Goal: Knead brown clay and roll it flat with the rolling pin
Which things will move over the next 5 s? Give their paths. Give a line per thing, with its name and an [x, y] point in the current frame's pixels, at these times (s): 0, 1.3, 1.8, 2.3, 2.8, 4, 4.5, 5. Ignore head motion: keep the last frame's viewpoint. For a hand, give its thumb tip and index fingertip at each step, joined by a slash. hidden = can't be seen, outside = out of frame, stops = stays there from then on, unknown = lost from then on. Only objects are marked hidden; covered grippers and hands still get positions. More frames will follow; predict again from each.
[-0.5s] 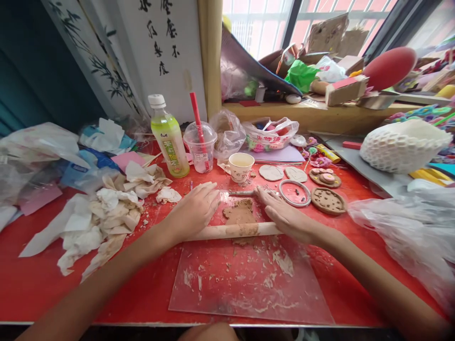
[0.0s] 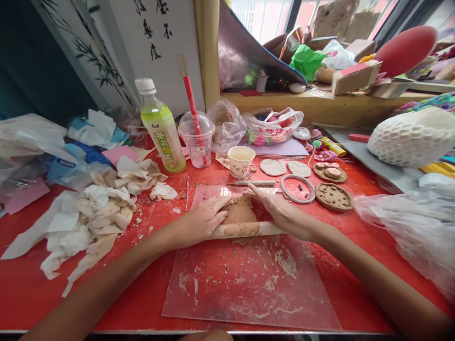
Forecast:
wooden rolling pin: [235, 230] [234, 231] [232, 210] [229, 212] [229, 224] [227, 211] [219, 187] [218, 213]
brown clay: [240, 214] [242, 218] [240, 229] [240, 229] [240, 232] [240, 228] [238, 224] [237, 230]
left hand: [225, 212]/[235, 199] [227, 240]/[234, 200] [216, 218]/[212, 210] [222, 205]/[220, 185] [221, 221]/[219, 197] [219, 217]/[218, 203] [206, 196]/[206, 198] [213, 218]/[211, 211]
right hand: [259, 200]/[247, 184] [276, 234]/[269, 181] [273, 213]/[266, 175] [259, 233]/[256, 190] [271, 273]/[262, 216] [286, 188]/[271, 174] [245, 211]/[235, 201] [266, 248]/[248, 205]

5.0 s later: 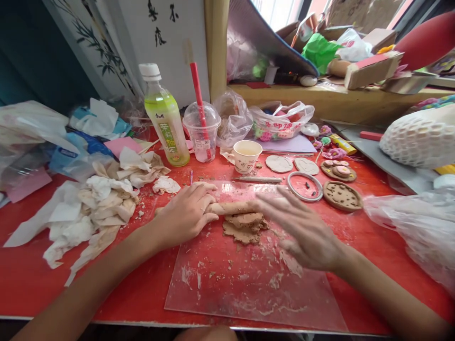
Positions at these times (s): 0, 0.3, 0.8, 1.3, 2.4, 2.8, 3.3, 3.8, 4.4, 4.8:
wooden rolling pin: [222, 208] [227, 209] [230, 209] [233, 216] [230, 224] [231, 222] [232, 217] [231, 212] [232, 213] [231, 233]
left hand: [217, 213]/[215, 206] [216, 214]/[216, 210] [225, 210]/[221, 186] [239, 209]/[237, 188] [231, 212]/[226, 188] [232, 206]/[228, 181] [232, 199]/[229, 176] [231, 191]/[228, 169] [231, 196]/[227, 174] [235, 245]/[231, 210]
right hand: [274, 246]/[257, 201] [265, 219]/[257, 180] [263, 245]/[260, 195] [261, 200]/[268, 159] [249, 257]/[249, 194] [248, 237]/[250, 187] [248, 217]/[251, 178] [248, 207]/[251, 171] [249, 214]/[252, 176] [258, 286]/[259, 217]

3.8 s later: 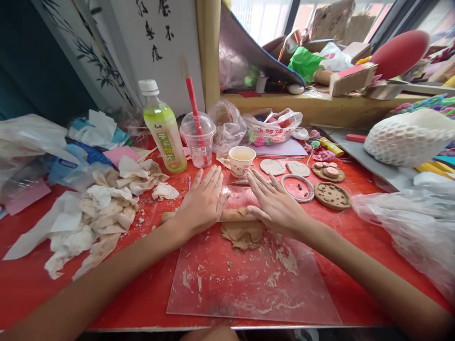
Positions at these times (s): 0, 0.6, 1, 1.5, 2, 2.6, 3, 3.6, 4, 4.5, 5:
wooden rolling pin: [229, 215] [229, 216] [230, 236] [228, 215] [229, 230] [232, 238] [232, 241] [230, 231] [230, 215] [231, 225] [229, 232]
left hand: [228, 195]/[224, 174] [228, 200]/[224, 179] [233, 247]/[229, 213] [226, 198]/[223, 180] [230, 236]/[226, 205] [234, 253]/[233, 215] [233, 257]/[234, 219] [233, 239]/[231, 208] [230, 203]/[228, 183] [232, 229]/[229, 200] [209, 231]/[210, 218]
right hand: [244, 210]/[246, 176] [246, 216]/[247, 180] [257, 285]/[254, 219] [247, 212]/[247, 179] [255, 273]/[254, 212] [262, 293]/[255, 222] [264, 301]/[257, 228] [259, 283]/[257, 217] [251, 226]/[251, 183] [259, 275]/[257, 213] [281, 228]/[271, 223]

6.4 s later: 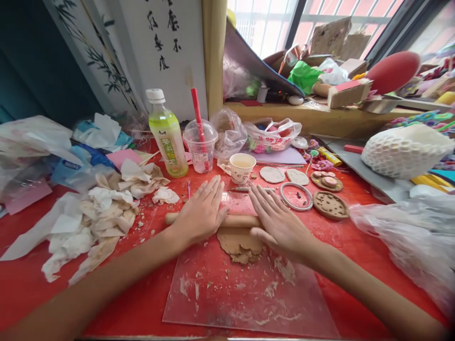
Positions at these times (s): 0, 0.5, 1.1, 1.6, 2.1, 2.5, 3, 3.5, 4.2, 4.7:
wooden rolling pin: [231, 221] [232, 229] [231, 224] [230, 235] [230, 239] [230, 224] [231, 216] [230, 214] [230, 226] [229, 213]
brown clay: [241, 240] [242, 242] [240, 240] [241, 243] [242, 231] [241, 239] stops
left hand: [228, 209]/[223, 186] [228, 231]/[227, 203] [228, 223]/[226, 197] [228, 251]/[228, 218] [225, 258]/[230, 228] [223, 224]/[221, 200] [223, 201]/[219, 182] [223, 202]/[219, 182] [224, 228]/[221, 202] [220, 202]/[219, 183]
right hand: [249, 233]/[249, 191] [254, 271]/[250, 212] [251, 252]/[248, 203] [260, 290]/[252, 227] [266, 309]/[253, 238] [253, 259]/[250, 208] [246, 219]/[245, 188] [247, 220]/[248, 188] [255, 265]/[254, 209] [252, 218]/[251, 185]

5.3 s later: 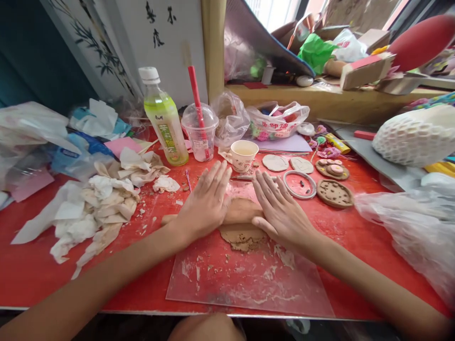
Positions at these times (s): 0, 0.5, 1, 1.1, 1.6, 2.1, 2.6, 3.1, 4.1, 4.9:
wooden rolling pin: [230, 218] [231, 223] [230, 218] [233, 223] [232, 220] [233, 241] [232, 206] [232, 223] [231, 209] [231, 199]
left hand: [231, 199]/[230, 172] [233, 211]/[231, 183] [232, 203]/[229, 178] [233, 216]/[230, 188] [232, 210]/[230, 186] [230, 267]/[234, 229] [227, 184]/[228, 162] [225, 226]/[224, 199] [225, 197]/[224, 176] [223, 180]/[223, 159]
right hand: [248, 223]/[255, 180] [250, 247]/[252, 193] [250, 224]/[255, 181] [253, 246]/[255, 194] [254, 238]/[256, 189] [275, 333]/[266, 242] [253, 205]/[256, 170] [261, 270]/[261, 206] [252, 219]/[255, 177] [248, 192]/[253, 160]

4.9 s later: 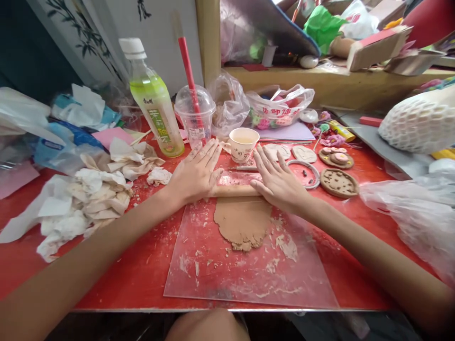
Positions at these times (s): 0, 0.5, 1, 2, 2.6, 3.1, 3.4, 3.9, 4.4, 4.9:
wooden rolling pin: [230, 190] [232, 229] [230, 196] [232, 225] [229, 199] [231, 179] [230, 179] [230, 183] [231, 194] [234, 195]
left hand: [222, 171]/[222, 149] [223, 268]/[227, 224] [220, 187]/[219, 165] [211, 254]/[226, 225] [207, 199]/[218, 189] [218, 180]/[218, 171] [224, 164]/[218, 168] [225, 171]/[225, 157] [228, 199]/[228, 178] [232, 187]/[229, 166]
right hand: [249, 183]/[254, 148] [281, 318]/[267, 230] [255, 203]/[253, 168] [282, 310]/[270, 232] [276, 202]/[264, 190] [265, 180]/[256, 169] [256, 179]/[245, 168] [258, 188]/[246, 176] [274, 216]/[260, 190] [245, 212]/[245, 172]

